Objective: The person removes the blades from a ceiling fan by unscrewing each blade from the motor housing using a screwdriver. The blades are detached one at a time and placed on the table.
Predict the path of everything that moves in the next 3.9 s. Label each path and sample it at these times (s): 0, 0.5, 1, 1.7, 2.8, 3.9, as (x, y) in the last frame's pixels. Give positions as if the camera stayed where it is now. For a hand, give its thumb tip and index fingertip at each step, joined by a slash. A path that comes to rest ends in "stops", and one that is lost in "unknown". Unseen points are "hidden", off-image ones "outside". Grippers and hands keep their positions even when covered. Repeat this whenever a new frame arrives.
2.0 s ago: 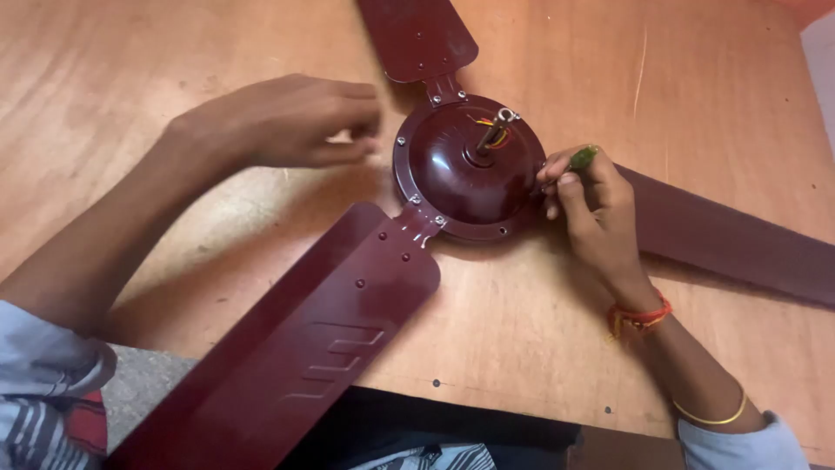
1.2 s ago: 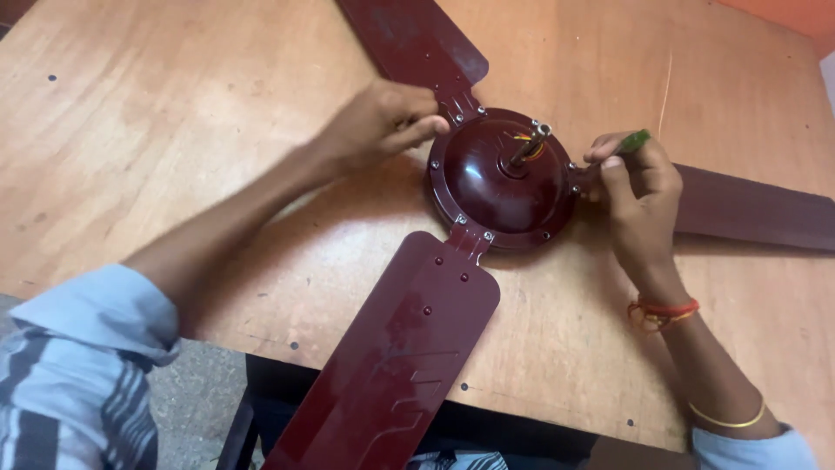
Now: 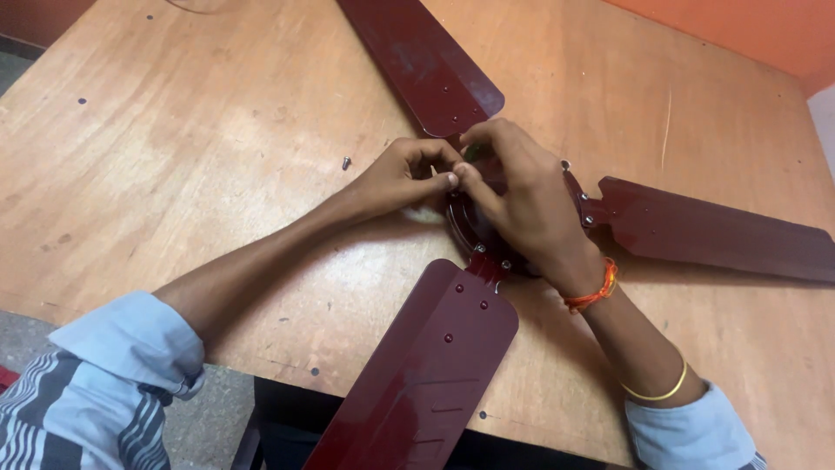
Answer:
green-handled screwdriver: (468, 154) (466, 159) (474, 156) (476, 164) (581, 107) (650, 123)
left hand: (459, 179)/(464, 177) (456, 182)/(466, 179) (458, 189)/(459, 184) (451, 188)/(466, 189) (458, 193)/(452, 196) (347, 167)/(346, 161)
right hand: (461, 166)/(471, 141) (471, 166)/(460, 145) (486, 150)/(477, 136) (482, 162)/(472, 141) (610, 104)/(606, 85) (662, 113)/(682, 92)

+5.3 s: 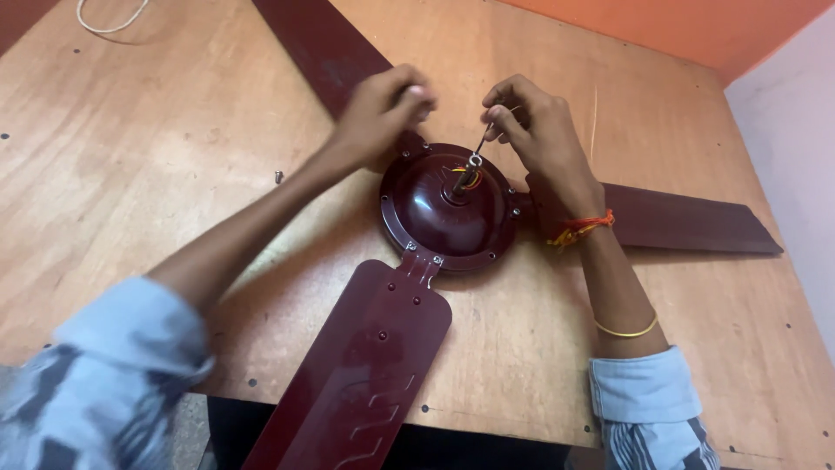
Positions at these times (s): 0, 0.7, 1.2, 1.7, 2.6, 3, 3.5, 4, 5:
left hand: (421, 90)/(427, 98) (479, 128)/(488, 130) (480, 129)/(483, 131) (481, 128)/(482, 132) (482, 137)/(481, 136) (484, 140)/(479, 138) (485, 141)/(473, 139) (482, 131)/(484, 133) (483, 135)/(482, 133)
right hand: (492, 107)/(490, 105) (488, 112)/(481, 105) (486, 114)/(472, 105) (490, 109)/(499, 103) (490, 116)/(489, 105) (494, 118)/(489, 109) (488, 123)/(493, 105) (494, 115)/(487, 104) (493, 115)/(498, 101)

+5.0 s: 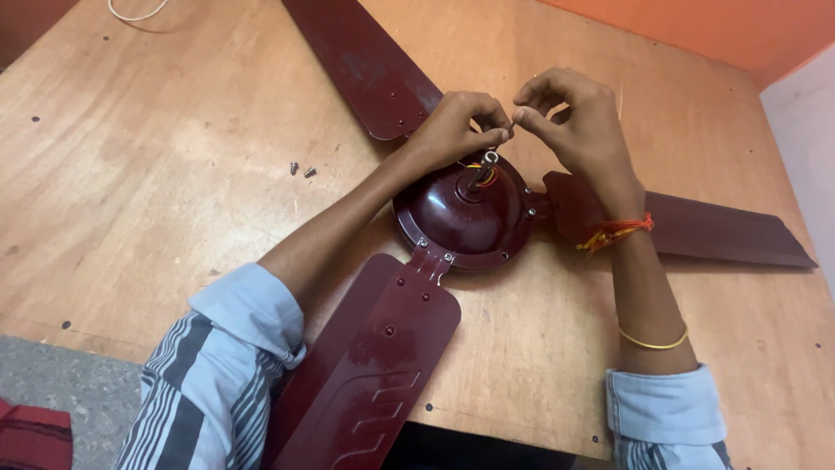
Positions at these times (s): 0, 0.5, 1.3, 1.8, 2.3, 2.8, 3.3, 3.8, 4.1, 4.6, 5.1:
green-handled screwdriver: (514, 123) (517, 112) (519, 118) (540, 103) (551, 98) (565, 88) (575, 102) (527, 160) (533, 161) (549, 132) (499, 183)
small silver screw: hidden hidden hidden (499, 151) (496, 148) (497, 114) (313, 117) (304, 165) (304, 167) (299, 170) (296, 174)
left hand: (506, 132)/(504, 130) (501, 132)/(504, 128) (506, 139)/(502, 136) (484, 146)/(496, 143) (497, 142)/(491, 139) (499, 108)/(496, 106) (314, 119)/(310, 114) (308, 159)/(303, 158) (311, 169)/(300, 165) (308, 146)/(306, 158) (314, 133)/(315, 145)
right hand: (518, 111)/(524, 97) (525, 109)/(524, 87) (524, 110)/(524, 92) (556, 86)/(549, 77) (563, 76)/(559, 67) (575, 56)/(575, 60) (584, 82)/(586, 81) (537, 146)/(529, 135) (540, 149)/(535, 132) (557, 122)/(570, 104) (511, 166)/(499, 164)

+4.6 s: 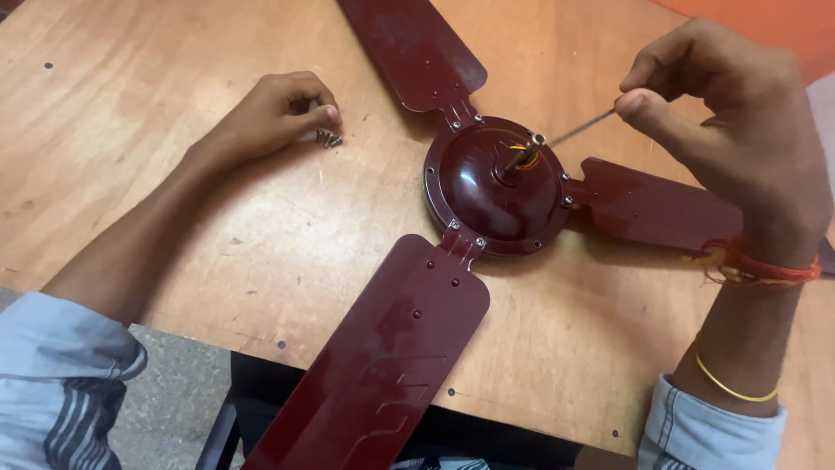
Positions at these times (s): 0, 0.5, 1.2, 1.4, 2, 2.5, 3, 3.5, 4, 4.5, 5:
green-handled screwdriver: (611, 112) (548, 166) (497, 190) (494, 191) (477, 198) (475, 204) (482, 194) (479, 195) (479, 193) (544, 168) (727, 157)
small silver screw: (320, 136) (320, 136) (320, 136) (320, 136) (320, 136) (320, 136) (320, 136) (321, 136) (333, 141) (387, 162) hidden
small silver screw: (335, 141) (335, 141) (335, 141) (335, 141) (335, 141) (335, 141) (335, 141) (335, 141) (337, 143) (392, 166) hidden
small silver screw: (327, 138) (326, 142) (326, 142) (326, 142) (326, 142) (326, 142) (326, 142) (326, 142) (332, 142) (387, 165) hidden
left hand: (338, 113)/(335, 125) (347, 99)/(346, 112) (461, 198)/(466, 194) (462, 204)/(468, 200) (460, 223)/(471, 213) (459, 228)/(468, 220) (450, 205)/(453, 205) (322, 155)/(334, 128) (324, 145)/(333, 137) (385, 181)/(395, 164) (531, 335)/(530, 329)
right hand: (622, 101)/(639, 82) (565, 148)/(549, 145) (503, 189)/(499, 173) (492, 190)/(490, 175) (473, 201)/(463, 195) (483, 204)/(453, 198) (484, 198)/(470, 189) (484, 195)/(472, 183) (484, 193)/(472, 182) (559, 163)/(543, 154) (751, 169)/(721, 147)

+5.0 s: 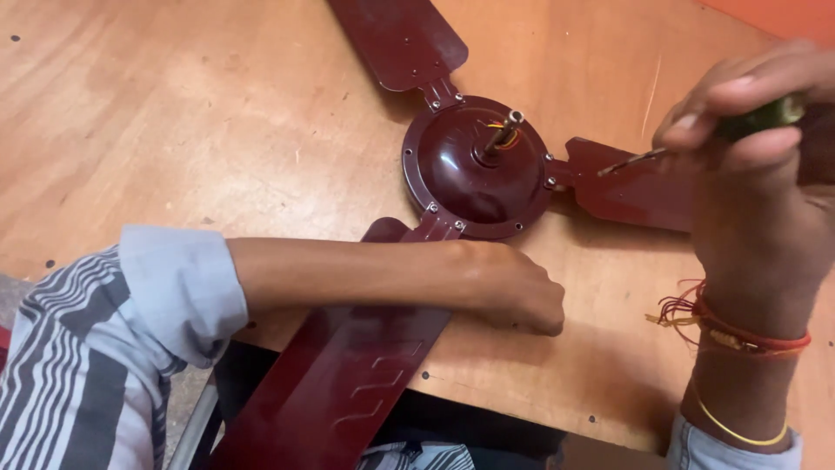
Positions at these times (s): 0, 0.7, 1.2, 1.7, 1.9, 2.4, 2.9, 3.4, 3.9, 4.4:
green-handled screwdriver: (711, 136) (639, 116) (479, 147) (476, 161) (466, 166) (465, 174) (464, 179) (460, 181) (463, 182) (466, 174)
left hand: (516, 320)/(515, 314) (522, 323)/(526, 305) (429, 147)/(427, 147) (438, 158)/(437, 158) (441, 176)/(443, 170) (447, 193)/(456, 193) stops
right hand: (734, 148)/(707, 125) (653, 126)/(638, 104) (474, 154)/(470, 139) (472, 163)/(469, 148) (466, 170)/(460, 156) (473, 175)/(461, 169) (474, 188)/(449, 164) (465, 184)/(452, 182) (469, 184)/(468, 169) (476, 185)/(470, 156)

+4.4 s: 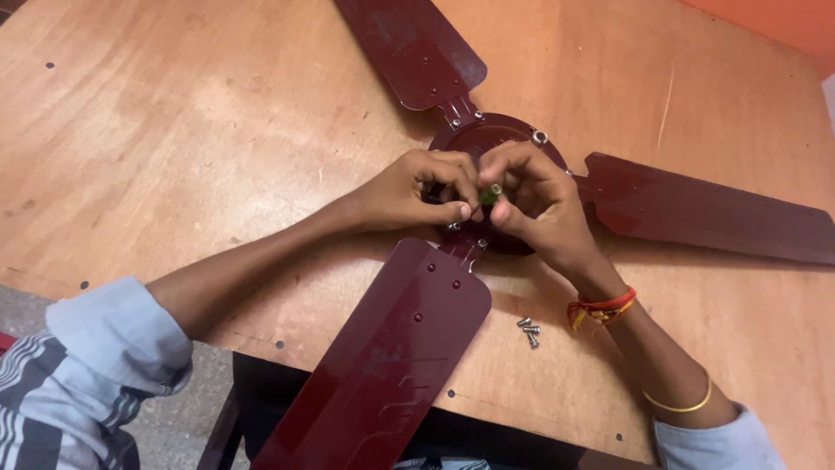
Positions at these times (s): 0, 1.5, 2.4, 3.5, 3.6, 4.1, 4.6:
green-handled screwdriver: (487, 197) (485, 200) (486, 197) (488, 199) (488, 201) (512, 181) (520, 177)
left hand: (467, 215)/(472, 216) (470, 220)/(473, 216) (465, 215)/(477, 216) (466, 226)/(468, 217) (469, 227)/(468, 219) (454, 229)/(469, 227) (472, 240)/(460, 205)
right hand: (498, 208)/(490, 180) (495, 213)/(490, 187) (496, 190)/(480, 193) (520, 198)/(498, 177) (494, 216)/(498, 184) (533, 170)/(520, 158) (532, 173)/(524, 162)

